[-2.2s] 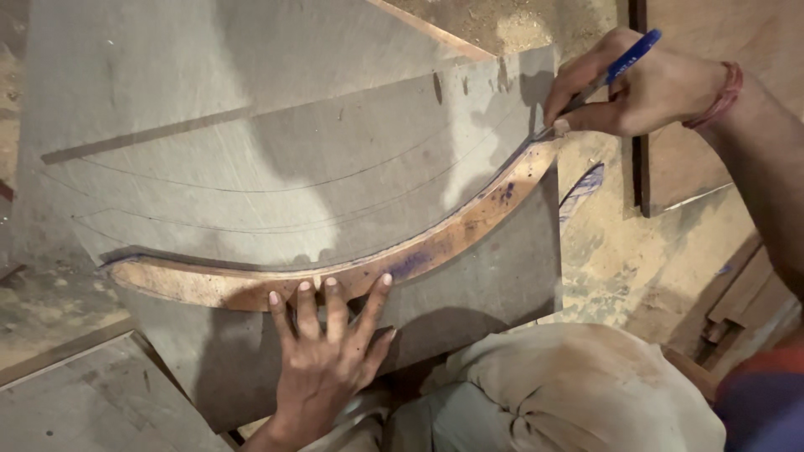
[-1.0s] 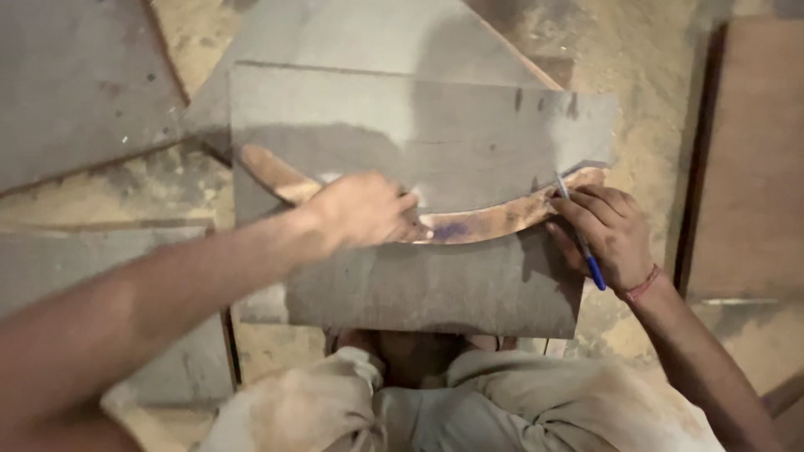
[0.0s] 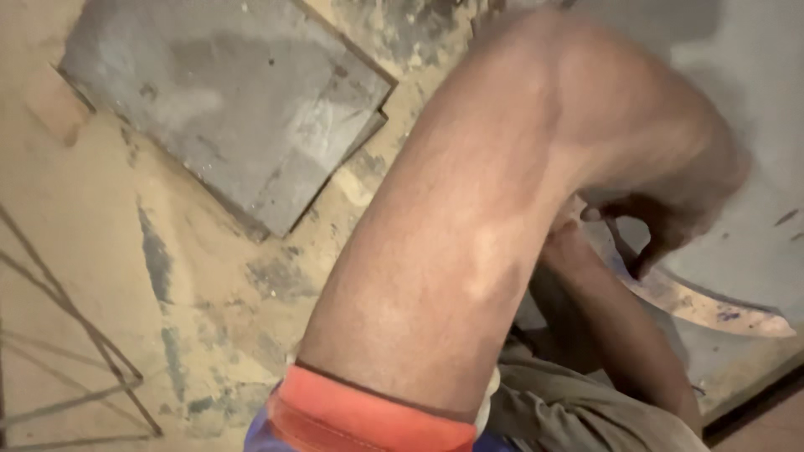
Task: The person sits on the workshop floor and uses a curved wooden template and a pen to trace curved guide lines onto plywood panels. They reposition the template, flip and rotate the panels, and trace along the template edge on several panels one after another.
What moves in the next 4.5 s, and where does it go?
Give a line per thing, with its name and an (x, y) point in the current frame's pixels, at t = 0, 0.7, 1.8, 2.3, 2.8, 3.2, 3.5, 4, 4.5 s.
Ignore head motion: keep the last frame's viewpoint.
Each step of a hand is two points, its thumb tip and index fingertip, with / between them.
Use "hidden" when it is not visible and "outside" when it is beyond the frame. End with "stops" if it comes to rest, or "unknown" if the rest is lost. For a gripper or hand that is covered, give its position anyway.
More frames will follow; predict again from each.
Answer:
curved wooden template: (634, 279) (634, 279) (634, 279) (634, 279) (634, 279) (634, 279) (634, 279) (616, 259) (602, 257)
blue ballpoint pen: hidden hidden (745, 411) (767, 403) (753, 388) (731, 390) (658, 379) (757, 374) (752, 377)
left hand: (593, 207)/(598, 223) (599, 230)/(599, 240) (598, 217)/(600, 277) (603, 215)/(611, 287) (591, 223)/(607, 283) (600, 225)/(594, 263) (608, 220)/(601, 276) (531, 136)/(549, 57) (510, 146)/(518, 60)
right hand: (509, 172)/(508, 146) (506, 178)/(506, 163) (745, 372)/(747, 368) (775, 373)/(776, 367) (757, 367)/(761, 360) (743, 365)/(750, 361) (680, 365)/(682, 356) (746, 344)/(784, 346) (737, 345)/(768, 350)

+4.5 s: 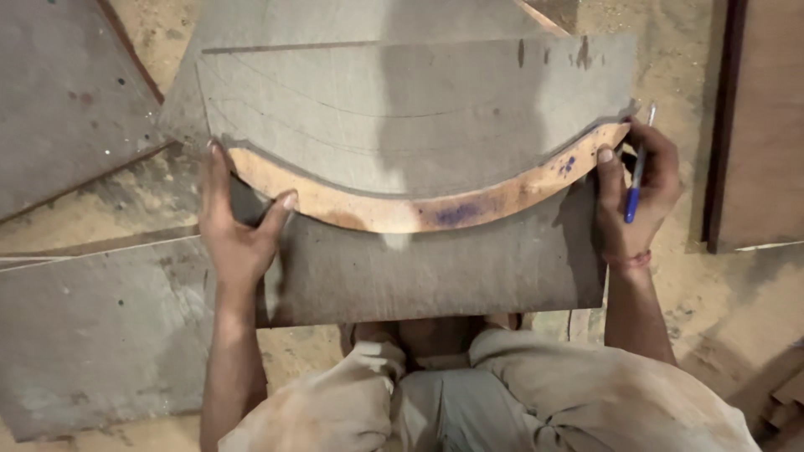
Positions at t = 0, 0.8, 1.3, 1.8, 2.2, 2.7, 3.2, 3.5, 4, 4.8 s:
curved wooden template: (421, 215) (417, 249) (425, 251) (408, 246) (411, 244) (421, 245) (414, 245) (416, 246) stops
blue ballpoint pen: (641, 166) (633, 211) (619, 219) (621, 204) (623, 202) (626, 214) (627, 204) (628, 209) (622, 214) (620, 198)
left hand: (292, 199)/(218, 150) (296, 250)/(227, 199) (298, 245)/(231, 200) (309, 236)/(221, 181) (310, 239)/(223, 183) (304, 240)/(234, 192) (307, 245)/(230, 191) (310, 247)/(230, 190) (305, 243)/(231, 192) (303, 233)/(235, 193)
right hand: (606, 152)/(631, 131) (604, 195)/(626, 172) (590, 198)/(621, 175) (585, 184)/(611, 159) (590, 185)/(612, 162) (594, 184)/(622, 164) (587, 192)/(621, 166) (588, 193)/(621, 172) (589, 193)/(621, 173) (577, 184)/(614, 160)

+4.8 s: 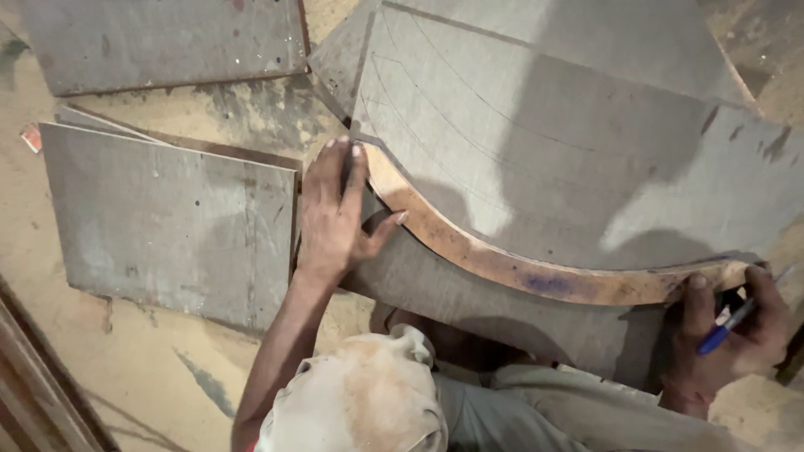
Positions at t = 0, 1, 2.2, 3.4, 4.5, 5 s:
blue ballpoint pen: (741, 314) (745, 309) (405, 115) (554, 266) (530, 269) (669, 311)
left hand: (399, 214)/(358, 155) (486, 331)/(524, 276) (493, 318)/(525, 278) (485, 327)/(517, 284) stops
right hand: (701, 281)/(751, 273) (698, 280)/(749, 275) (375, 139)/(372, 130) (524, 271)/(518, 258) (504, 267)/(491, 257) (666, 324)/(628, 290)

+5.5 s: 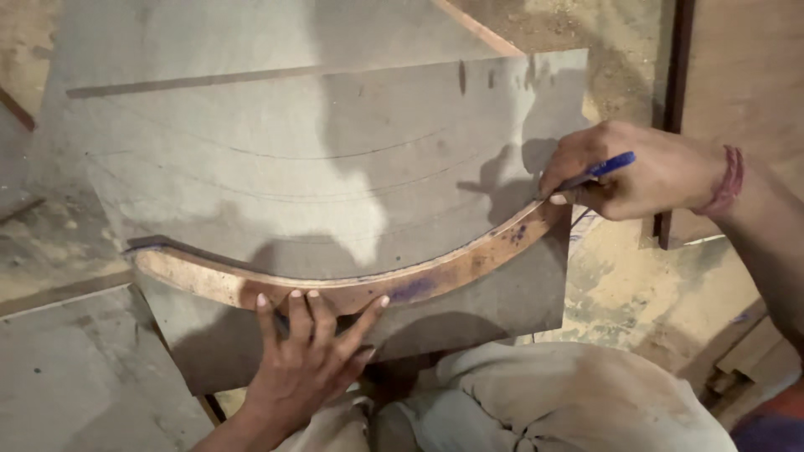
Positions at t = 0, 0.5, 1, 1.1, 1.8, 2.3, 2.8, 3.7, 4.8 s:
blue ballpoint pen: (588, 175) (609, 159) (646, 257) (571, 281) (562, 271) hidden hidden (445, 356) (654, 236)
left hand: (370, 356)/(378, 304) (369, 359)/(376, 306) (356, 353)/(374, 300) (333, 345)/(369, 297) (344, 304)/(374, 299) (301, 320)/(339, 304) (288, 286)/(325, 273) (375, 284)/(400, 275) (362, 262)/(433, 286)
right hand: (580, 199)/(549, 201) (591, 187)/(558, 185) (589, 237)/(567, 217) (553, 264)/(529, 239) (527, 249)/(518, 230) (276, 343)/(246, 332) (222, 301)/(199, 293) (427, 341)/(412, 327) (634, 211)/(634, 202)

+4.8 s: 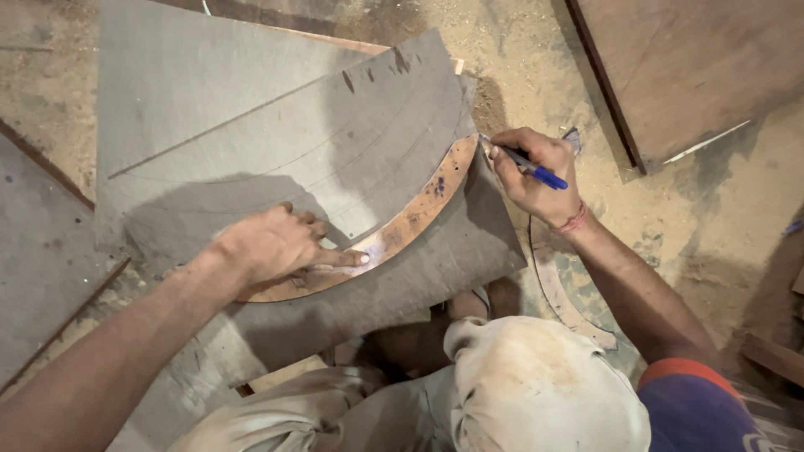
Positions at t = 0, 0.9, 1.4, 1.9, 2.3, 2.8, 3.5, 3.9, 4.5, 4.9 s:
curved wooden template: (358, 257) (358, 257) (358, 257) (358, 257) (309, 216) (321, 243) (310, 243) (286, 248) (330, 321) (330, 321)
blue ballpoint pen: (525, 164) (503, 265) (487, 222) (496, 126) (477, 104) (485, 139) (512, 154) (504, 148) (571, 159) (610, 208)
grey plywood panel with traced curves: (327, 213) (306, 217) (311, 192) (289, 175) stops
left hand: (301, 245)/(368, 254) (273, 334)/(228, 285) (292, 348)/(202, 330) (226, 291)/(149, 273) (238, 255)/(160, 223) (256, 297)/(199, 270) (252, 294)/(183, 281) (226, 284)/(181, 276) (343, 443)/(336, 430) outside/(338, 446)
right hand: (500, 151)/(498, 144) (475, 270)/(488, 217) (457, 268)/(479, 187) (456, 148)/(483, 87) (439, 122)/(467, 71) (448, 156)/(470, 105) (483, 153)/(502, 125) (475, 149)/(490, 124) (527, 143)/(549, 114) (555, 229)/(586, 187)

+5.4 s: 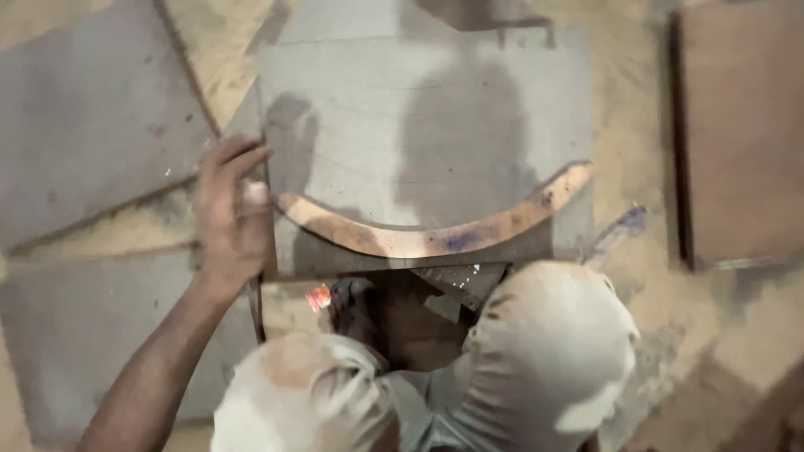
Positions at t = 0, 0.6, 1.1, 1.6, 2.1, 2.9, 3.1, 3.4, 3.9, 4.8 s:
blue ballpoint pen: (610, 375) outside outside outside outside outside (643, 405) (657, 353) (724, 180) (596, 169)
thin blue pen refill: hidden hidden hidden hidden hidden outside outside hidden hidden (567, 238)
left hand: (273, 185)/(271, 151) outside/(516, 438) outside/(506, 448) outside outside outside outside/(614, 394) (571, 386)/(616, 358) (545, 145)/(551, 146) (531, 148)/(532, 152)
right hand: (539, 415)/(587, 383) outside/(519, 437) outside/(555, 438) outside outside/(525, 444) outside/(698, 437) (646, 399)/(670, 371) (642, 344)/(653, 328) (712, 173)/(700, 166) (596, 169)/(583, 163)

